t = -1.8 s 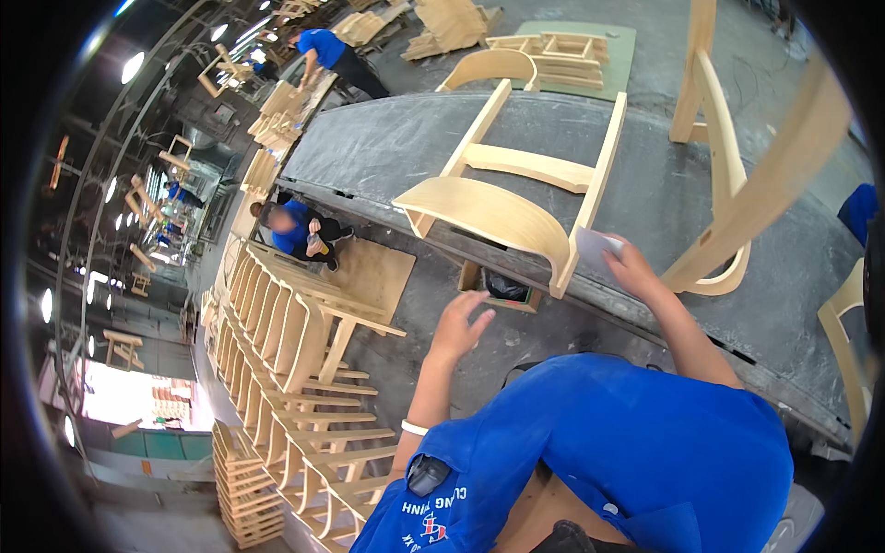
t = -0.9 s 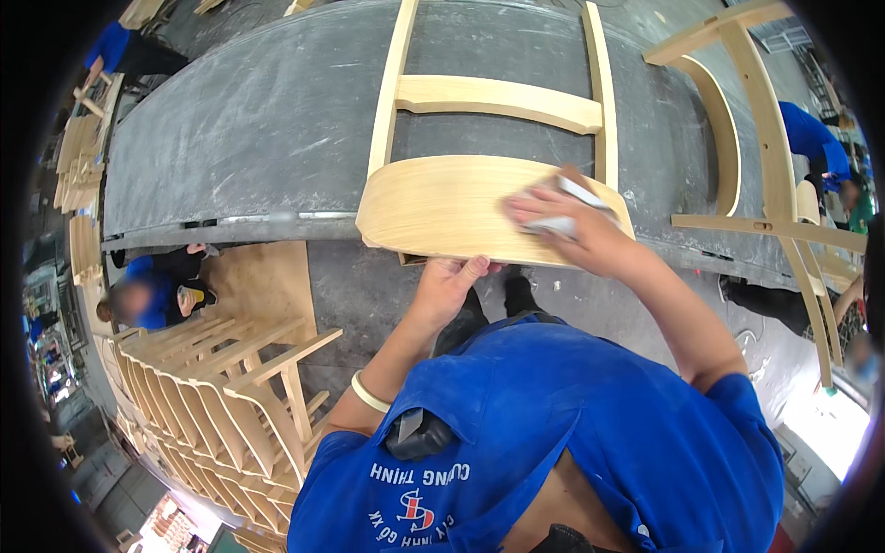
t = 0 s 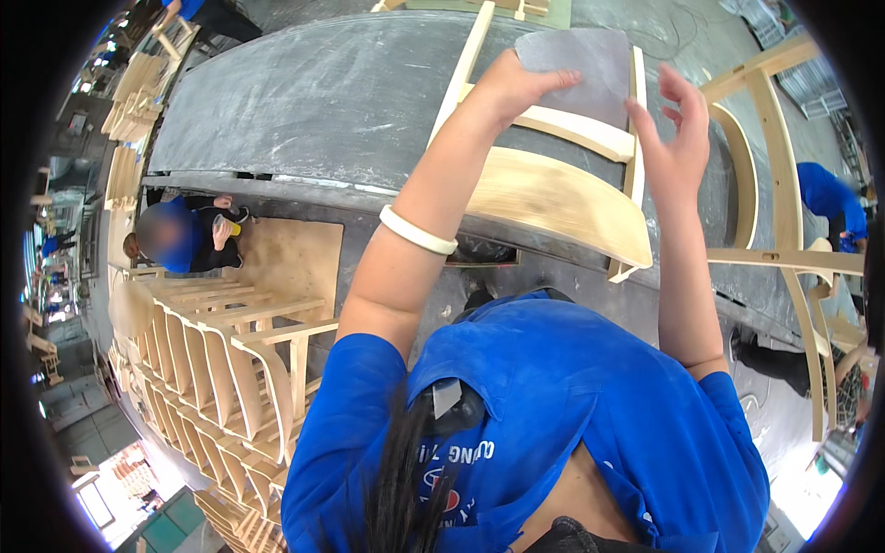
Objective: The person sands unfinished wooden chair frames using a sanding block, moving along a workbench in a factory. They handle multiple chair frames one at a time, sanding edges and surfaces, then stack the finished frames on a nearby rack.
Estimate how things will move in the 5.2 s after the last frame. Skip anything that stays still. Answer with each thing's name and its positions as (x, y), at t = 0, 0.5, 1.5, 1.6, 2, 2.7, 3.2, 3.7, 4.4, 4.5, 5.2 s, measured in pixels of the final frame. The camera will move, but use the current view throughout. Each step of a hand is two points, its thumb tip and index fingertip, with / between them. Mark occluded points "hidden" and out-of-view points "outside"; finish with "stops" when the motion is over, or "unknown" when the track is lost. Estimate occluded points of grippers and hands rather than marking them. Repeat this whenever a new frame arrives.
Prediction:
grey sandpaper sheet: (578, 75) (567, 12) (554, 18) (555, 19) (541, 11) (492, 3) outside (355, 52) (348, 129) (348, 134) (542, 208)
small piece of masking tape: hidden hidden hidden hidden hidden hidden hidden (558, 197) (518, 198) stops
left hand: (579, 80)/(573, 60) (542, 4)/outside (533, 9)/(522, 5) (534, 10)/(522, 6) (525, 5)/outside (467, 7)/(466, 5) outside (335, 61)/(336, 48) (317, 141)/(321, 122) (318, 146)/(321, 127) (537, 219)/(531, 180)
right hand: (616, 104)/(624, 87) (508, 251)/(499, 235) (525, 263)/(519, 254) (523, 266)/(518, 255) (524, 281)/(519, 266) (515, 286)/(515, 284) (475, 260)/(480, 262) (521, 151)/(534, 156) (505, 177)/(520, 168) (506, 168)/(523, 162) (586, 195)/(552, 170)

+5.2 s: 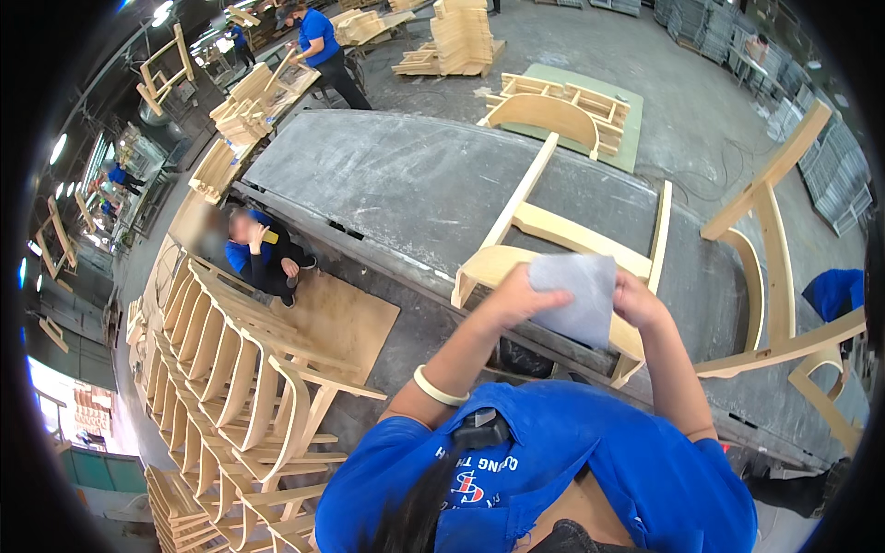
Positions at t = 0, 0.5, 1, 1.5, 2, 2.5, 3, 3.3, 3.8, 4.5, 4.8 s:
grey sandpaper sheet: (573, 296) (652, 322) (653, 339) (668, 344) (610, 271) (588, 230) (578, 265) (563, 257) (512, 285) (604, 265) (612, 269)
wooden chair frame: (567, 259) (567, 259) (577, 268) (560, 266) (497, 258) (529, 288) (572, 310) (575, 298) (532, 311) (518, 369) (521, 368)
small piece of masking tape: (556, 285) (556, 285) (531, 279) (514, 269) (485, 329) (530, 368) (597, 402) (584, 407) (566, 413) (471, 400) (471, 402)
left hand: (568, 298)/(568, 275) (568, 326)/(565, 329) (505, 273)/(507, 266) (486, 269)/(483, 250) (443, 342)/(433, 293) (504, 394)/(475, 334) (598, 419)/(561, 368) (630, 423)/(594, 377) (550, 411)/(534, 386) (397, 397)/(397, 379) (394, 401)/(393, 384)
right hand: (605, 288)/(585, 274) (669, 308)/(657, 298) (670, 326)/(658, 319) (685, 334)/(674, 329) (631, 249)/(608, 245) (612, 202)/(581, 197) (600, 220)/(561, 224) (579, 202)/(531, 206) (521, 243)/(482, 249) (618, 248)/(607, 250) (626, 254)/(616, 256)

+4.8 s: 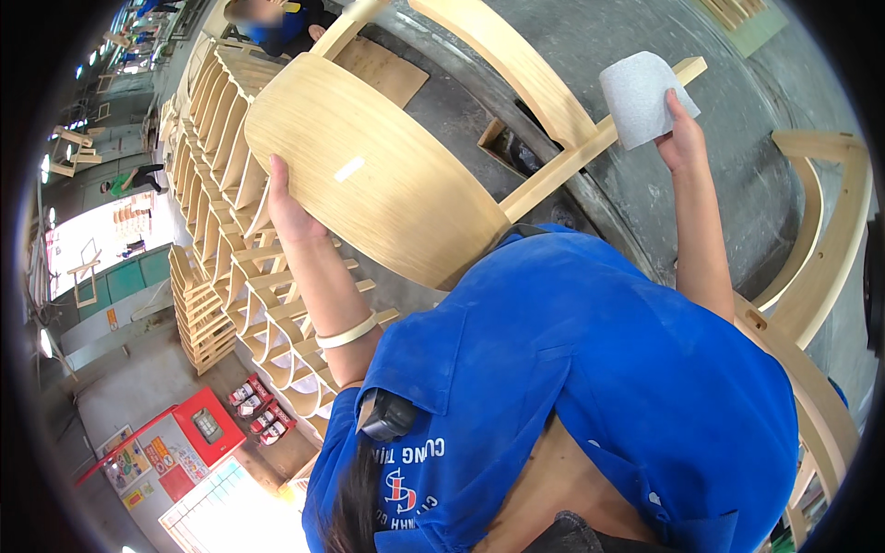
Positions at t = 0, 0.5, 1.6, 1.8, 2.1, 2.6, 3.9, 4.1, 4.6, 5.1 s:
grey sandpaper sheet: (646, 98) (644, 97) (259, 51) (246, 84) (251, 150) (134, 399) (360, 116) (364, 135) (356, 153) (354, 150)
wooden chair frame: (429, 145) (424, 142) (405, 104) (397, 115) (414, 109) (242, 344) (327, 243) (328, 243) (321, 233) (323, 230)
small piece of masking tape: (348, 169) (354, 179) (412, 263) (424, 278) hidden hidden hidden hidden hidden hidden
left hand: (275, 157)/(298, 140) (275, 169)/(297, 149) (317, 271)/(314, 221) (329, 302)/(354, 232) (397, 246)/(428, 227) (312, 380)/(317, 340) (264, 309)/(279, 289) (269, 297)/(281, 284) (286, 265)/(294, 263) (293, 259)/(299, 256)
right hand: (669, 89)/(659, 88) (668, 87)/(657, 86) outside/(241, 13) (228, 19)/(225, 36) (216, 83)/(225, 69) (91, 419)/(80, 371) (362, 129)/(353, 137) (364, 134)/(358, 145) (353, 153)/(349, 157) (351, 150)/(350, 157)

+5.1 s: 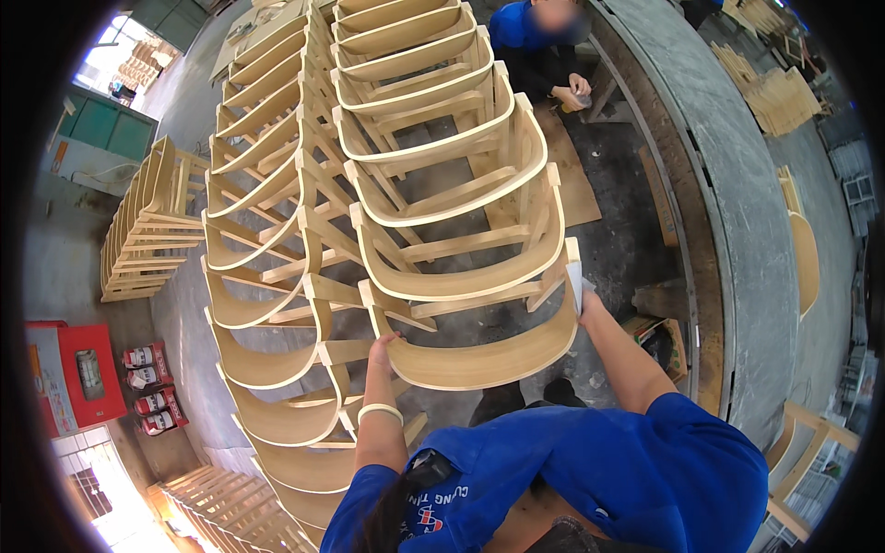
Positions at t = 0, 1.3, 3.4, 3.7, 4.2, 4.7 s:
grey sandpaper sheet: (578, 283) (612, 353) (543, 482) (533, 498) (570, 518) (691, 537)
wooden chair frame: (477, 339) (463, 316) hidden hidden hidden hidden
left hand: (391, 335)/(398, 333) (382, 307)/(353, 308) (594, 356)/(595, 347) (596, 354)/(597, 346) (665, 462)/(662, 456) (702, 534)/(702, 530)
right hand: (576, 281)/(563, 283) (623, 339)/(626, 343) (554, 483)/(547, 484) (543, 503)/(530, 503) (577, 524)/(566, 524) (693, 543)/(694, 535)

